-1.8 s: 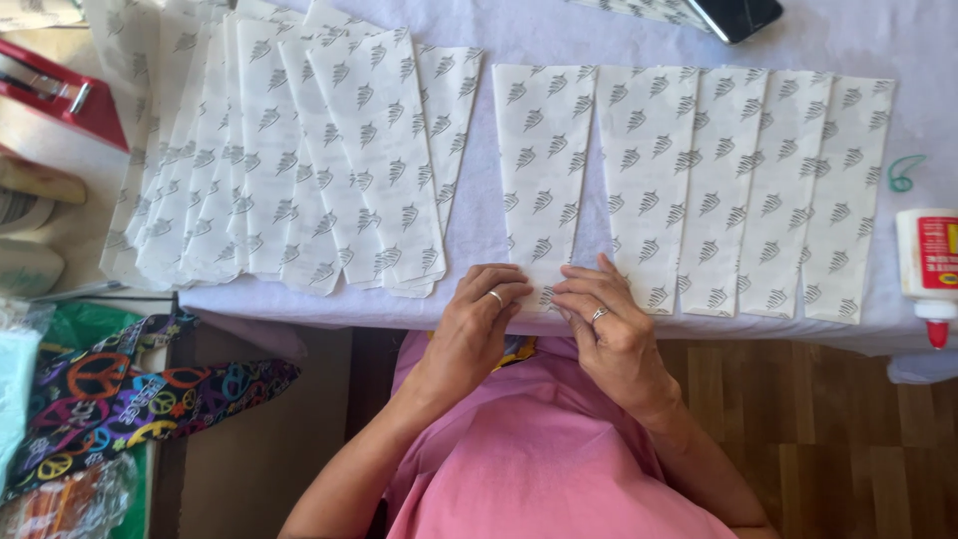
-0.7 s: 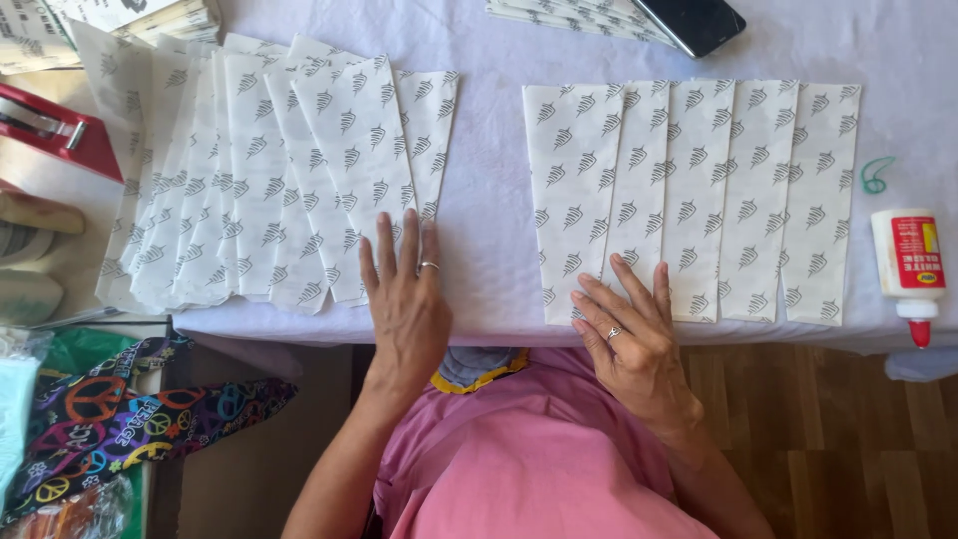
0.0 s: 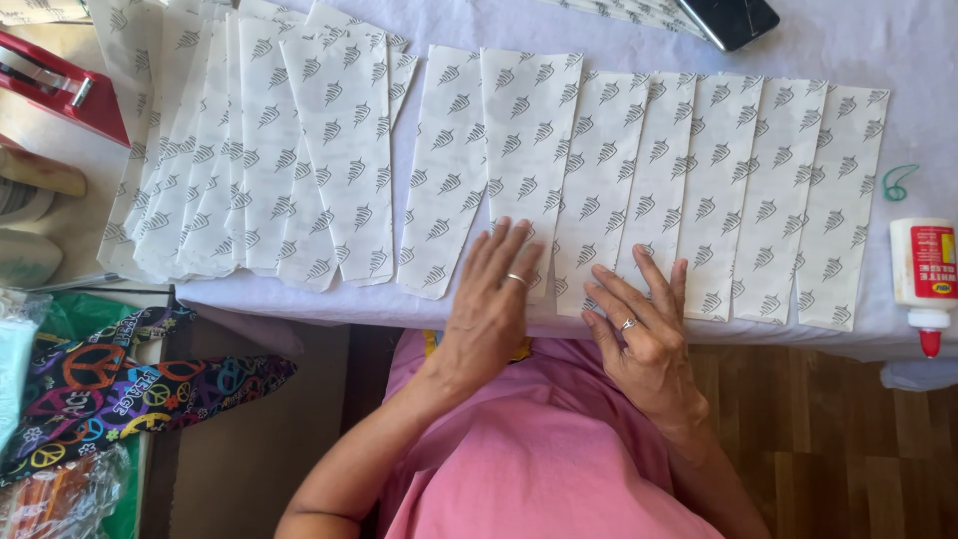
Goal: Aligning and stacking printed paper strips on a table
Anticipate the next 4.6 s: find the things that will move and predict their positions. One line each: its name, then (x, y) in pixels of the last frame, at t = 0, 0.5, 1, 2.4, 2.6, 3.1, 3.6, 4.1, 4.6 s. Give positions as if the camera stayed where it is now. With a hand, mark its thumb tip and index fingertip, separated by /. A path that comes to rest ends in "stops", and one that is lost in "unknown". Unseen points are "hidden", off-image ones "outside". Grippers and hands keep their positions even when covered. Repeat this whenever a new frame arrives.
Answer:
left hand: (520, 281)/(546, 246) (520, 312)/(520, 290) (507, 311)/(505, 305) (477, 301)/(502, 292) (426, 284)/(457, 255) (467, 289)/(481, 262) (468, 294)/(480, 272) (452, 313)/(451, 301) (449, 295)/(447, 289)
right hand: (583, 310)/(586, 282) (562, 318)/(564, 293) (520, 315)/(525, 308) (532, 309)/(527, 299) (534, 309)/(520, 293) (534, 309)/(516, 294) (535, 309)/(517, 292) (461, 313)/(465, 304) (460, 297)/(470, 298)

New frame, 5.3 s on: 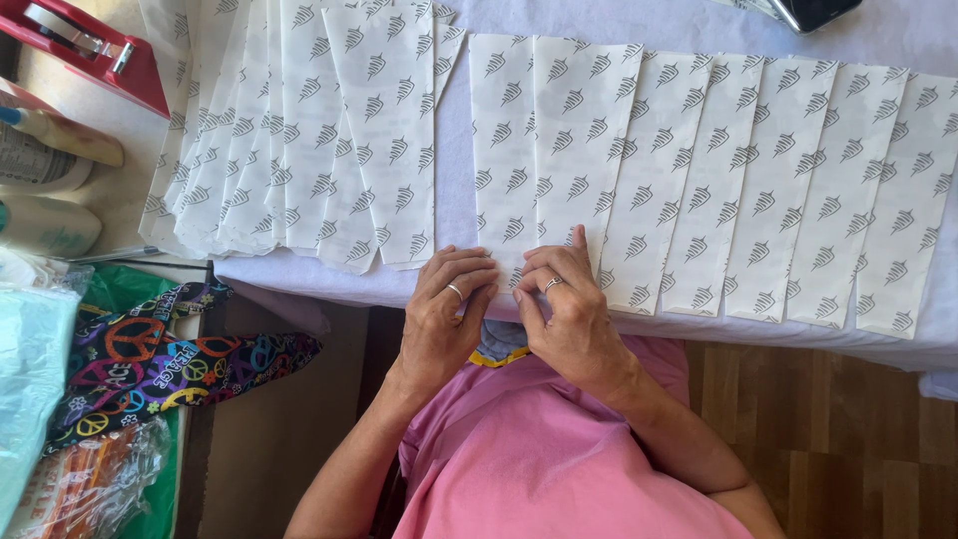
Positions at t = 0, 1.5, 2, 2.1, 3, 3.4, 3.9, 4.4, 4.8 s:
printed white paper strip: (391, 130) (429, 138) (496, 120) (495, 117) (466, 141) (446, 152) stops
left hand: (494, 281)/(497, 275) (392, 240)/(403, 208) (457, 251)/(460, 219) (454, 250)/(459, 220) (434, 280)/(443, 256) (435, 293)/(439, 268) (428, 291)/(431, 281) (416, 275)/(428, 275) (399, 261)/(375, 232)
right hand: (515, 288)/(522, 293) (550, 302)/(532, 282) (556, 304)/(537, 285) (556, 303)/(537, 284) (529, 286)/(515, 275) (517, 284)/(502, 274) (442, 294)/(447, 287) (451, 283)/(458, 282) (451, 285)/(451, 277)

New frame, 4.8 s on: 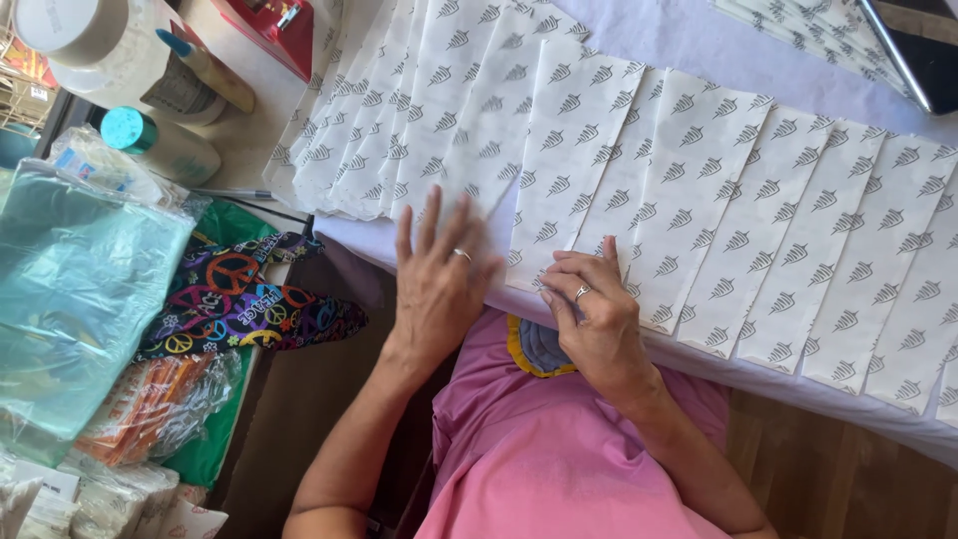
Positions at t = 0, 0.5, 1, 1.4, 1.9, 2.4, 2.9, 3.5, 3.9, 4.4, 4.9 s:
printed white paper strip: (436, 111) (436, 111) (436, 111) (436, 111) (436, 111) (436, 111) (397, 51) (435, 85) (454, 114) stops
fanned pile of printed paper strips: (365, 108) (365, 108) (365, 108) (365, 108) (365, 108) (365, 108) (360, 69) (342, 91) (332, 105) stops
left hand: (499, 253)/(483, 221) (499, 280)/(494, 240) (466, 270)/(470, 258) (469, 255)/(470, 251) (458, 254)/(465, 248) (410, 215)/(419, 202) (400, 161)/(389, 107) (429, 186)/(424, 150) (448, 220)/(439, 172) (399, 254)/(403, 236) (405, 238)/(404, 234)
right hand: (542, 286)/(543, 279) (540, 286)/(538, 274) (471, 277)/(479, 267) (476, 262)/(486, 265) (479, 263)/(489, 263) (482, 266)/(490, 263) (485, 268)/(490, 269) (479, 269)/(488, 263) (479, 272)/(475, 258) (411, 264)/(420, 248) (421, 251)/(432, 254)

